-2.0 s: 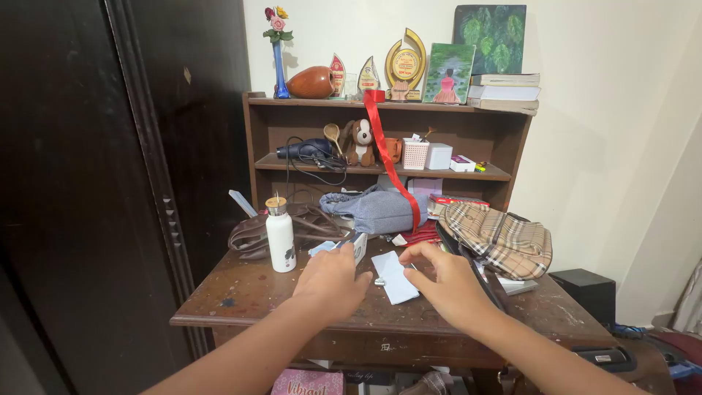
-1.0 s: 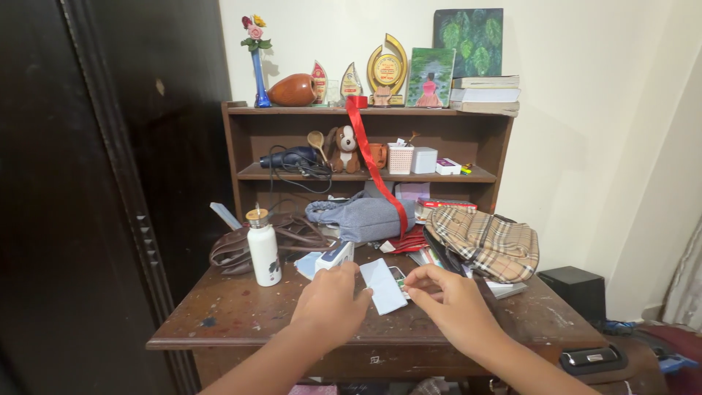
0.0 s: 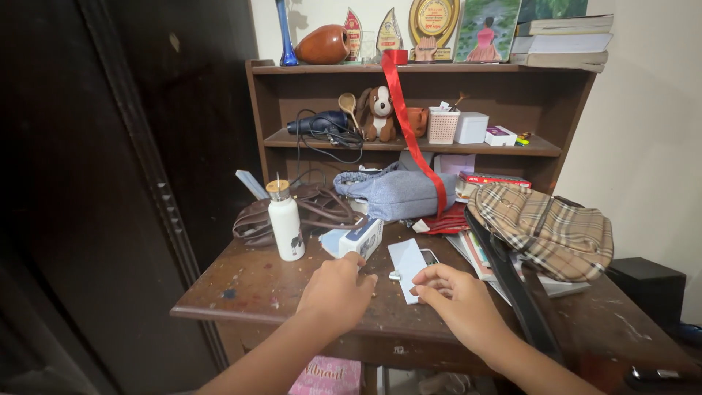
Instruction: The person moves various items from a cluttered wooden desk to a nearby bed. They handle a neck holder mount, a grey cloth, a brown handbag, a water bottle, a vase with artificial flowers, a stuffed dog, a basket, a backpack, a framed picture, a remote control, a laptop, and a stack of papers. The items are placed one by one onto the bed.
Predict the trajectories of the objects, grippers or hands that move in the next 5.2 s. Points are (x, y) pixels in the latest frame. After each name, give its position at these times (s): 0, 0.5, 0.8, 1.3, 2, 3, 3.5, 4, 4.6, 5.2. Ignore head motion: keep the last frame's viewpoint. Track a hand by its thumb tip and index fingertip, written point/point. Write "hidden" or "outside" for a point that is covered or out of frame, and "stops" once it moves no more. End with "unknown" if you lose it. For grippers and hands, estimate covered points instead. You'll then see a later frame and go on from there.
blue and white neck holder mount box: (361, 237) (361, 237) (361, 237) (361, 237) (354, 242) (368, 240) (460, 284) outside outside outside
left hand: (370, 279)/(357, 264) (357, 248)/(349, 240) (346, 253)/(338, 239) (341, 255)/(332, 242) (349, 245)/(348, 255) (363, 235)/(365, 233) (453, 279)/(458, 270) outside outside outside
right hand: (418, 293)/(415, 287) (381, 262)/(381, 261) (365, 264)/(366, 262) (346, 266)/(355, 246) (344, 246)/(357, 234) (371, 257)/(393, 253) (468, 310)/(487, 307) outside unknown

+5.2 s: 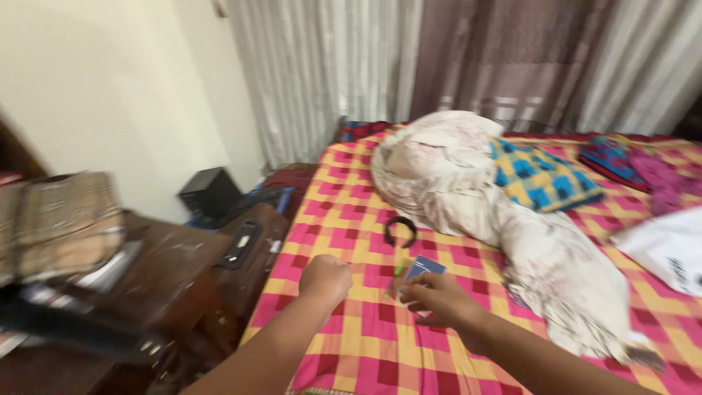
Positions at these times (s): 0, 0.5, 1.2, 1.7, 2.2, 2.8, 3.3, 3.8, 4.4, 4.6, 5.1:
left hand: (343, 272)/(344, 282) (96, 337)/(105, 337) outside outside outside outside outside outside outside outside outside
right hand: (407, 291)/(405, 295) (179, 313)/(183, 305) outside outside outside outside outside outside outside outside outside

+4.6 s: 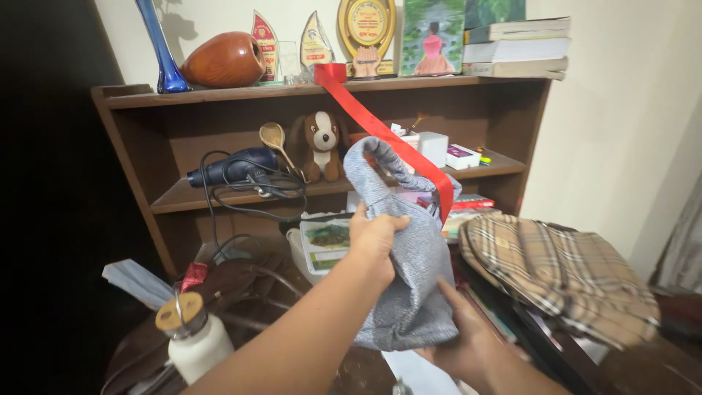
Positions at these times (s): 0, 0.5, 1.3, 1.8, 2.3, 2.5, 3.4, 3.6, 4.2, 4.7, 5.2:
grey-blue cloth bag: (411, 269) (438, 380) outside outside hidden hidden hidden hidden hidden hidden hidden
left hand: (406, 219)/(390, 194) (421, 334)/(398, 292) (493, 356)/(430, 281) outside unknown
right hand: (436, 283)/(406, 296) outside outside/(548, 354) outside unknown

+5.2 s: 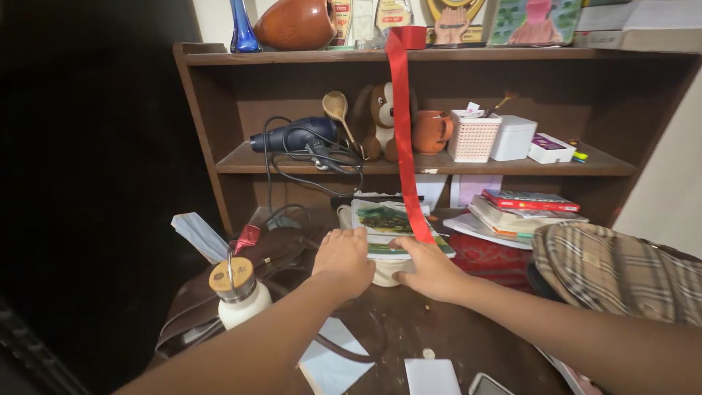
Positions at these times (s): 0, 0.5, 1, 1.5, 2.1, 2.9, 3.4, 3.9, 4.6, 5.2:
brown leather handbag: (258, 280) (258, 280) (295, 255) (302, 232) (326, 189) (461, 170) outside hidden hidden hidden
left hand: (367, 263)/(358, 241) (335, 243)/(338, 230) (325, 253)/(317, 230) (285, 266)/(274, 245) (293, 260)/(276, 237) (453, 192)/(380, 153) outside/(593, 209) unknown
right hand: (394, 276)/(392, 244) (328, 322)/(315, 279) (332, 255)/(336, 255) (301, 159)/(303, 169) (352, 58)/(352, 70) outside outside unknown

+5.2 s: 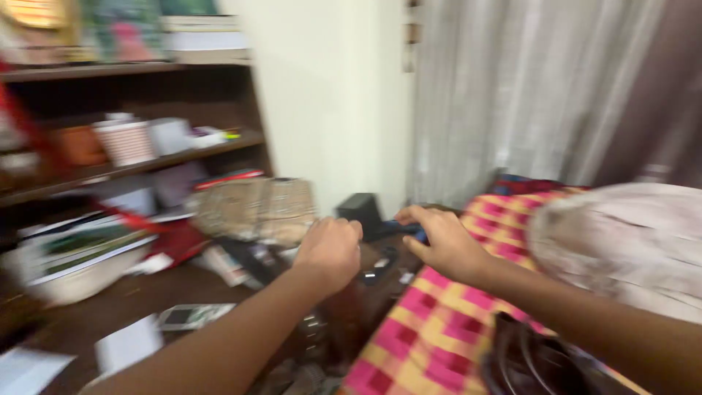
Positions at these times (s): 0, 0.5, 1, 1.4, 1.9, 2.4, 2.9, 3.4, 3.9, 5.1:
white water bottle with wooden cap: outside outside outside outside outside outside (157, 340) (393, 317) outside outside
left hand: (351, 246)/(352, 243) (8, 318)/(7, 311) outside outside outside outside (110, 309)/(114, 248) (380, 286)/(378, 225) outside outside
right hand: (407, 241)/(403, 218) (117, 294)/(102, 266) outside outside outside outside (120, 351)/(157, 306) (350, 326)/(378, 286) outside/(697, 382) outside

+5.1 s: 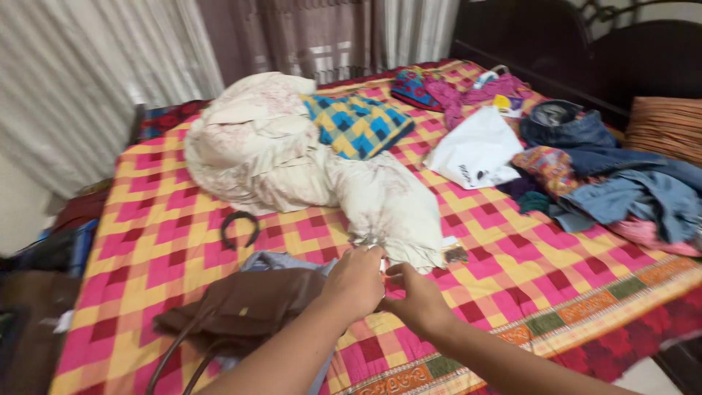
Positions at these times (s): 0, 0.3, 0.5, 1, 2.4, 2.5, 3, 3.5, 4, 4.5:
left hand: (376, 280)/(380, 259) (276, 317)/(278, 296) outside unknown
right hand: (378, 304)/(391, 272) (293, 319)/(294, 286) outside/(149, 393) unknown

